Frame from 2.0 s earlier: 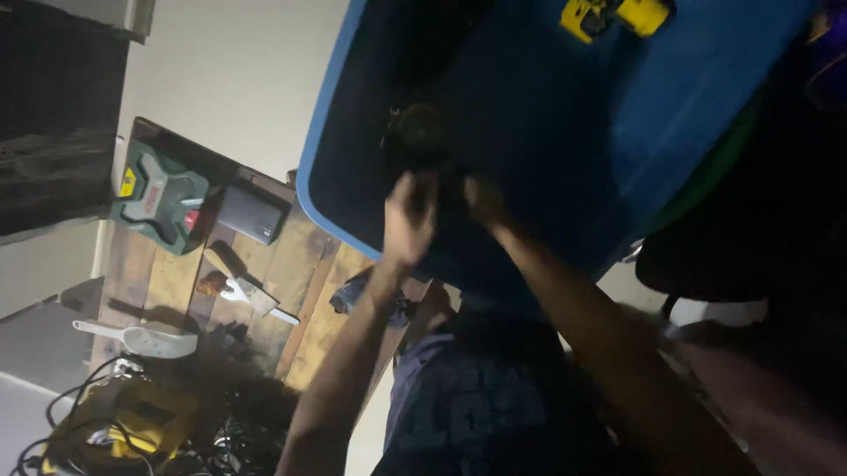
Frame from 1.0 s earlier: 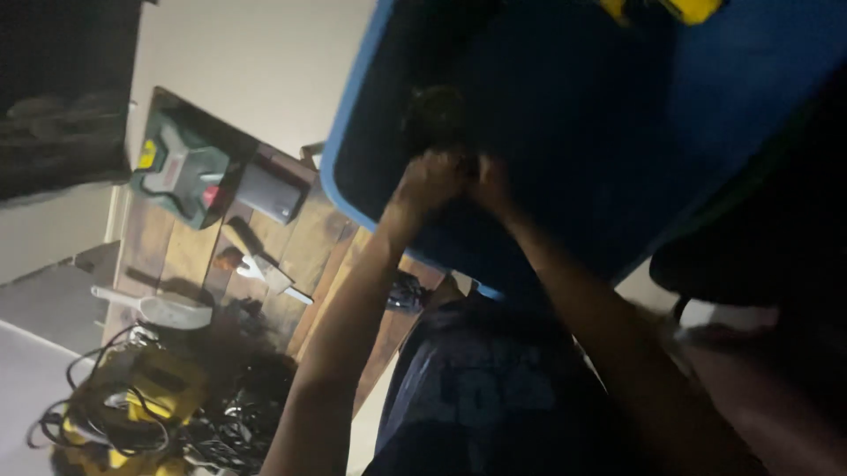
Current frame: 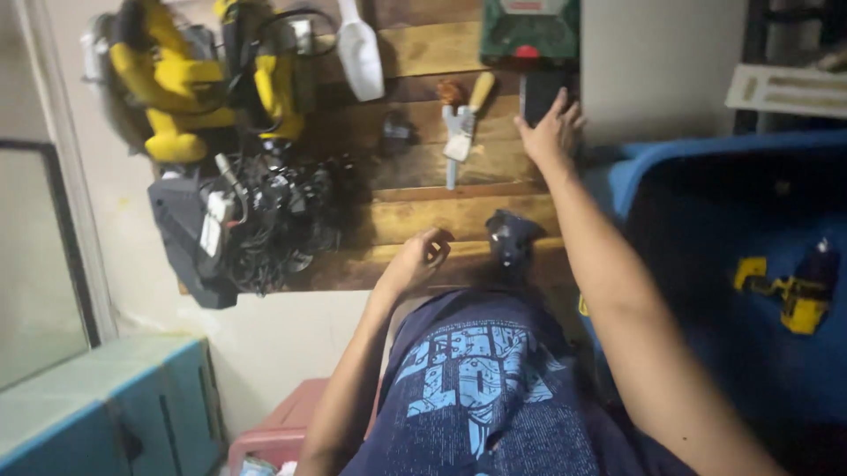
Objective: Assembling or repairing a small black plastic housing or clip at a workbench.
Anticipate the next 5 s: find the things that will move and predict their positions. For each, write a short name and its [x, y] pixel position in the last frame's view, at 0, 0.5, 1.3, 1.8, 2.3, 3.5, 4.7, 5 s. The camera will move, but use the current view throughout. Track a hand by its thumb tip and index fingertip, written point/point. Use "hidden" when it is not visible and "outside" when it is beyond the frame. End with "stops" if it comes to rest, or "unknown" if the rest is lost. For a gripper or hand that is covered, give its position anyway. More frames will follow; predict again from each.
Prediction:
black rectangular external drive: [545, 95] [452, 179] [453, 180] [456, 184] [464, 176] [428, 150] [459, 182] [445, 173]
dark gray cleaning cloth: [511, 239] [498, 217] [471, 171] [469, 128] [523, 150] [430, 176] [453, 109] [510, 147]
left hand: [446, 249]/[450, 242] [432, 170]/[436, 154] [429, 176]/[461, 154] [428, 165]/[459, 150] [413, 156]/[443, 146] [373, 154]/[421, 121] [420, 158]/[440, 153] [412, 160]/[430, 141]
right hand: [517, 120]/[567, 87] [439, 199]/[458, 165] [442, 202]/[441, 164] [439, 152]/[447, 119] [466, 138]/[452, 117] [402, 215]/[387, 185] [437, 124]/[430, 109] [500, 142]/[489, 134]

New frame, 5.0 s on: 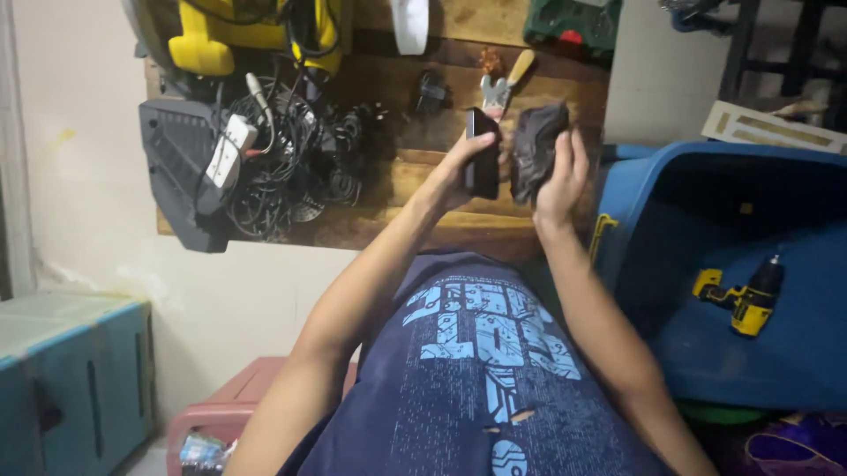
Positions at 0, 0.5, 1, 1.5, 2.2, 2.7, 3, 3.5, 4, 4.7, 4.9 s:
black rectangular external drive: [483, 153] [486, 169] [456, 136] [473, 161] [636, 291] [682, 303] [685, 283] [723, 241] [723, 221] hidden hidden
dark gray cleaning cloth: [535, 151] [484, 107] [474, 168] [451, 212] [456, 151] stops
left hand: [480, 126]/[501, 113] [482, 133]/[485, 140] [431, 106]/[462, 122] [453, 127]/[466, 127] [641, 312]/[659, 282] [688, 299]/[691, 285] [701, 273]/[699, 270] [716, 255]/[712, 255] [702, 248]/[712, 252] [708, 248]/[708, 251] [714, 253]/[711, 254]
right hand: [564, 137]/[552, 127] [503, 88]/[501, 90] [497, 168]/[493, 161] [506, 177]/[492, 169] [608, 312]/[637, 286] [667, 305]/[674, 299] [672, 274]/[672, 279] [725, 230]/[708, 249] [711, 217]/[713, 230] [741, 199]/[745, 204] [720, 188]/[721, 191]

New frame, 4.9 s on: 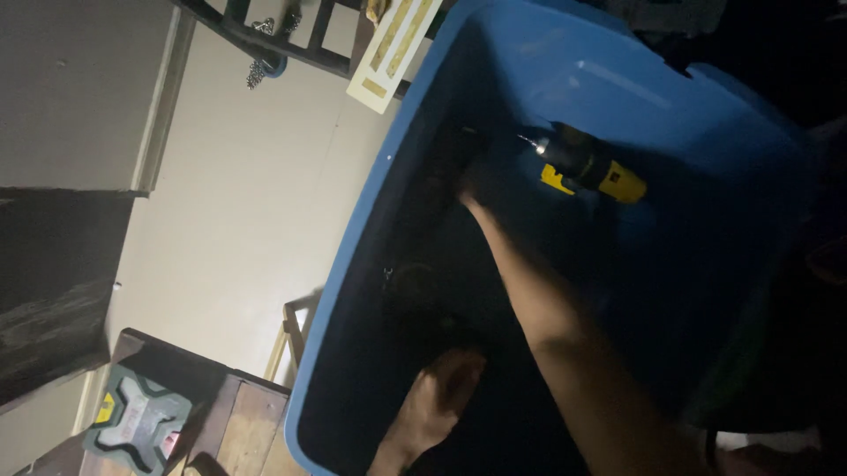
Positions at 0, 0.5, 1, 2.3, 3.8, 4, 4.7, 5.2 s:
left hand: [473, 373]/[485, 358] [452, 423]/[460, 393] outside outside outside outside outside outside
right hand: [461, 173]/[469, 165] [432, 224]/[454, 187] outside outside outside outside outside outside

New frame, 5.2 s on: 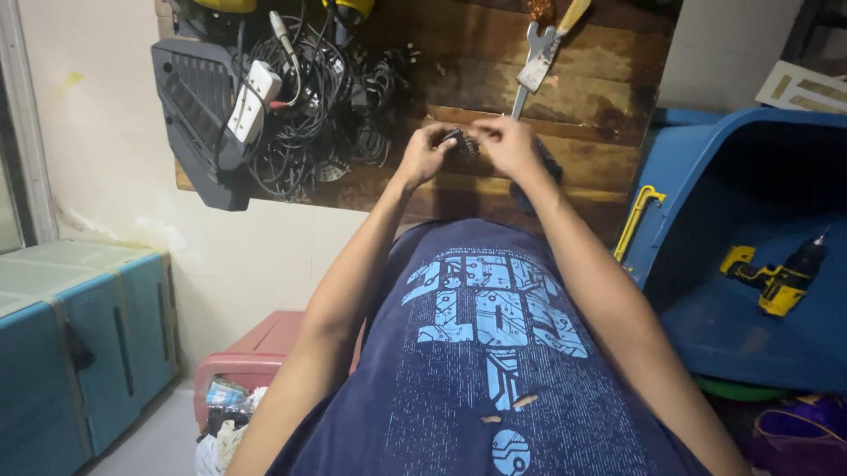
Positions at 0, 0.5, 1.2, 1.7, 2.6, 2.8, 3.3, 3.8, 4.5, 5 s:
left hand: [455, 141]/[457, 131] [444, 138]/[445, 133] [463, 142]/[466, 134] [454, 134]/[456, 126] [446, 129]/[448, 123] [452, 128]/[455, 117] [463, 129]/[465, 119] [445, 117]/[449, 112] [460, 125]/[462, 113] [468, 120]/[464, 123]
right hand: [481, 126]/[483, 117] [519, 113]/[519, 111] [481, 142]/[478, 139] [504, 117]/[506, 116] [531, 115]/[532, 112] [496, 123]/[502, 109] [484, 137]/[484, 132] [520, 109]/[518, 109] [482, 133]/[481, 131] [485, 124]/[484, 125]

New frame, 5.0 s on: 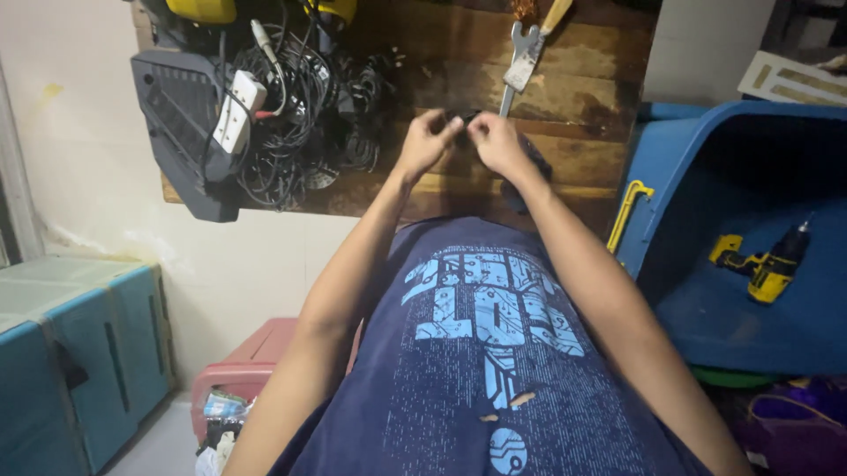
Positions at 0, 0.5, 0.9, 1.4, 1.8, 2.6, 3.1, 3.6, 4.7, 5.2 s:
dark gray cleaning cloth: [527, 175] [527, 175] [527, 175] [527, 175] [527, 175] [527, 175] [527, 175] [527, 175] [520, 165] [507, 166]
small black plastic hex key holder: [459, 130] [453, 115] [457, 120] [451, 127] [436, 112] [424, 107] [442, 116] [432, 128] [408, 147] [408, 147]
left hand: [460, 122]/[455, 124] [453, 116]/[458, 123] [456, 117]/[463, 126] [456, 122]/[456, 137] [443, 111]/[443, 121] [435, 110]/[429, 118] [451, 118]/[447, 128] [445, 134]/[433, 134] [440, 157]/[440, 154] [458, 153]/[467, 134]
right hand: [476, 125]/[475, 125] [470, 133]/[464, 134] [468, 140]/[463, 137] [463, 146]/[461, 137] [496, 115]/[495, 109] [517, 109]/[516, 104] [459, 137]/[460, 127] [502, 125]/[495, 125] [537, 148]/[522, 148] [477, 145]/[475, 137]

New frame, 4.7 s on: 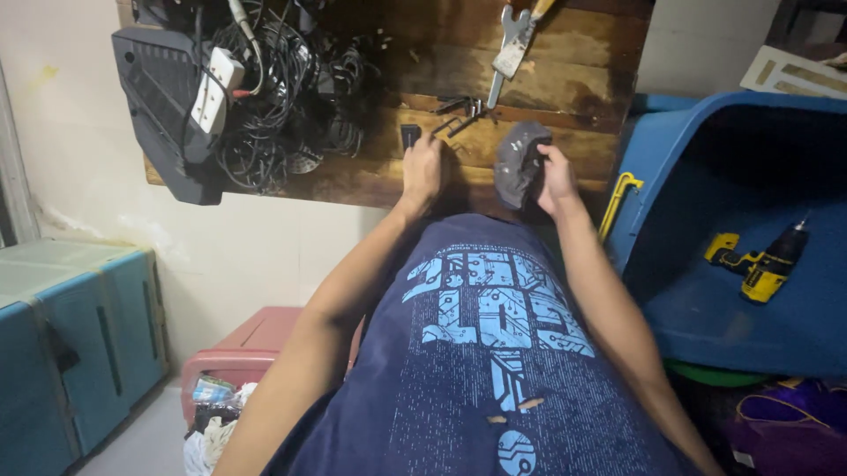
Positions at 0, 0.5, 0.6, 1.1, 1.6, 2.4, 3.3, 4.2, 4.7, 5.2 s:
dark gray cleaning cloth: [520, 164] [505, 164] [501, 145] [503, 141] [502, 147] [495, 133] [543, 143] [556, 183] [551, 179] [603, 152]
small thin hex key: hidden hidden hidden hidden [474, 114] [477, 120] [456, 158] hidden hidden hidden
left hand: [441, 155]/[441, 151] [459, 150]/[468, 131] [454, 140]/[462, 128] [457, 129]/[463, 115] [476, 111]/[461, 94] [477, 122]/[477, 127] [449, 158]/[450, 159] [453, 142]/[455, 133] [456, 139]/[460, 127] [504, 141]/[507, 143]
right hand: [538, 147]/[523, 147] [478, 143]/[476, 135] [498, 120]/[499, 132] [502, 108]/[501, 126] [488, 127]/[487, 134] [490, 118]/[499, 96] [522, 135]/[532, 132] [550, 155]/[541, 155] [544, 153]/[533, 150] [514, 140]/[521, 126]

